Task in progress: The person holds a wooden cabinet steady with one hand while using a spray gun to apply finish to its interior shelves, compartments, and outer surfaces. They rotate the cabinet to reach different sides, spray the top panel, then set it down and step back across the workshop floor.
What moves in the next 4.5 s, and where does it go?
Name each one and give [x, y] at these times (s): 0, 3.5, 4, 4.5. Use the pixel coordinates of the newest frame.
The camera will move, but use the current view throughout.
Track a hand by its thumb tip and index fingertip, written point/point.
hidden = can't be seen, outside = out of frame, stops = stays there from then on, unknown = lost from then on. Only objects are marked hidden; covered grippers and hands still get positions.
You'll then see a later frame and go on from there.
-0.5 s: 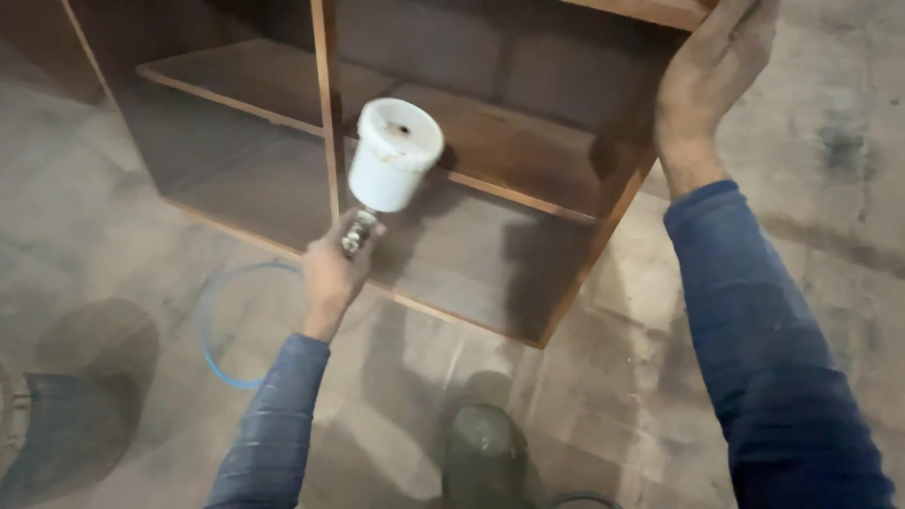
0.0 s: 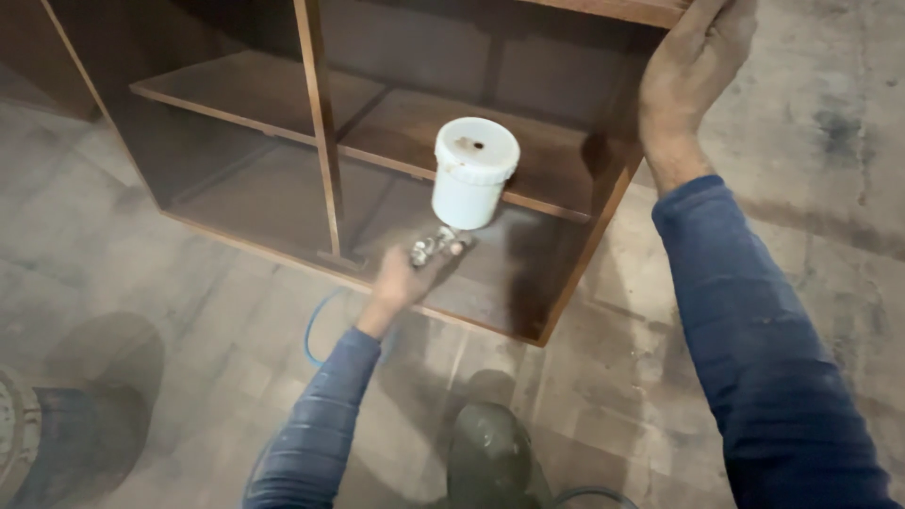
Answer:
spray gun with white cup and blue hose: [462, 198] [405, 227] [316, 190] [330, 203]
left hand: [453, 251]/[443, 236] [394, 304]/[394, 308] [301, 269]/[283, 244] [307, 286]/[302, 271]

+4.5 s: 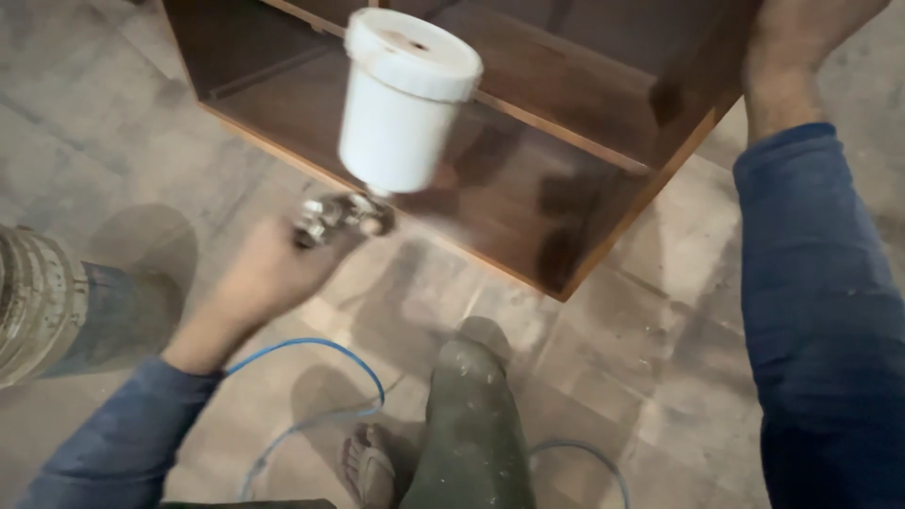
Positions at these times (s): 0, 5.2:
spray gun with white cup and blue hose: [393, 139] [426, 379]
left hand: [358, 229]/[352, 210] [444, 436]/[446, 424]

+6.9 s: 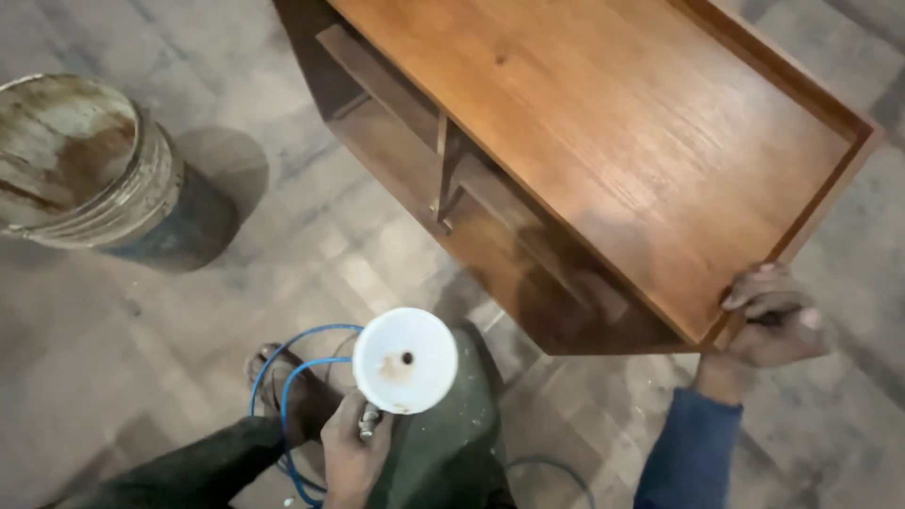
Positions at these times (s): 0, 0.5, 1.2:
spray gun with white cup and blue hose: [400, 372] [472, 427] [409, 318]
wooden cabinet with shelves: [566, 156] [581, 150] [562, 133]
left hand: [388, 407]/[377, 390] [430, 441]/[419, 388] [403, 366]/[386, 342]
right hand: [814, 320]/[750, 306] [821, 282]/[747, 297] [802, 279]/[730, 291]

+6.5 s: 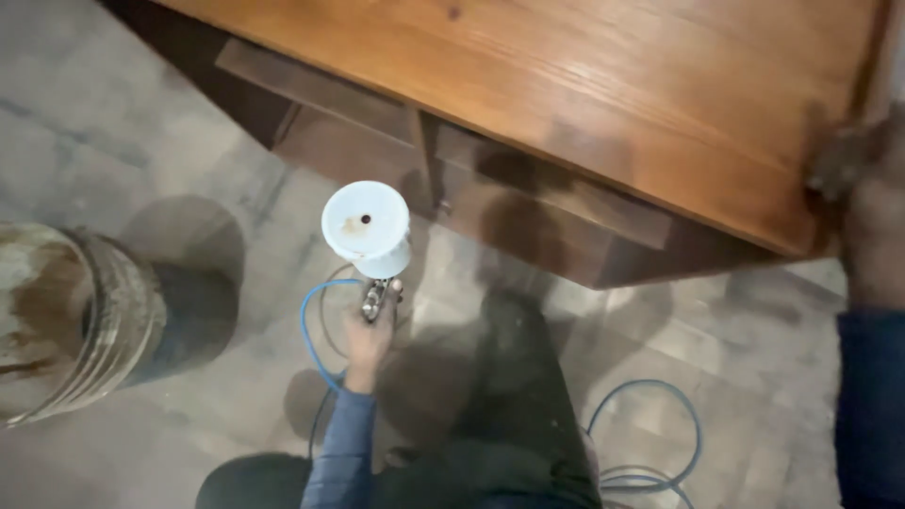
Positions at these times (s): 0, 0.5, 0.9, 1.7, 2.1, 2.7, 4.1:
spray gun with white cup and blue hose: [372, 246] [486, 245] [434, 244] [465, 274] [348, 264] [456, 216] [473, 279]
wooden cabinet with shelves: [530, 106] [517, 111] [545, 121] [521, 129] [526, 123] [547, 111] [536, 112]
left hand: [395, 286]/[393, 286] [511, 291]/[512, 296] [464, 278]/[457, 275] [482, 333]/[478, 341] [391, 318]/[367, 306] [495, 282]/[485, 271] [498, 370]/[495, 344]
right hand: [900, 153]/[866, 187] [826, 97]/[785, 181] [803, 79]/[770, 174] [761, 69]/[726, 163] [778, 78]/[737, 167] [782, 97]/[745, 184] [775, 110]/[731, 186]

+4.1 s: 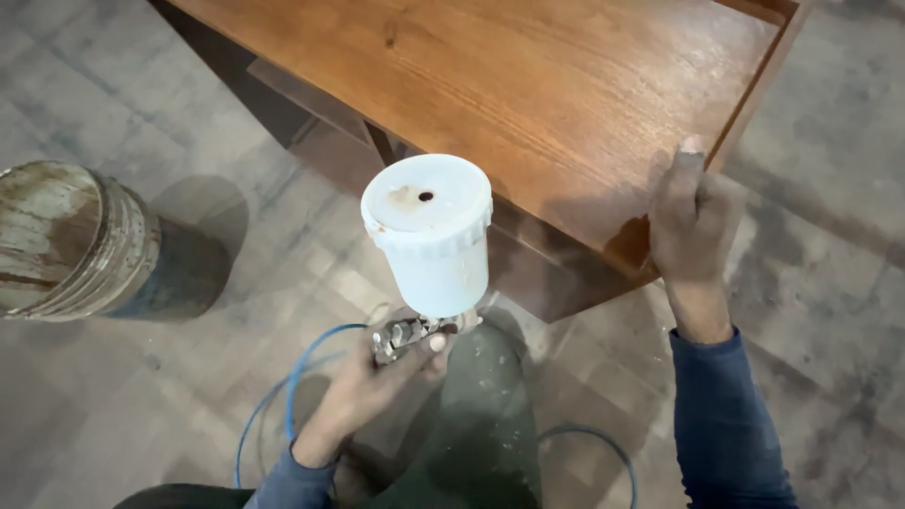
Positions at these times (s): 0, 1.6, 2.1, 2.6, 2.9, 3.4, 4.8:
spray gun with white cup and blue hose: [430, 257] [213, 64] [80, 52] [258, 249] [284, 330] outside [21, 174]
wooden cabinet with shelves: [502, 120] hidden hidden [447, 55] [462, 67] [445, 79] [404, 36]
left hand: [434, 340]/[440, 321] [240, 105]/[239, 122] [127, 86]/[134, 101] [266, 307]/[264, 288] [301, 378]/[299, 367] [37, 256]/[57, 276] [64, 172]/[68, 182]

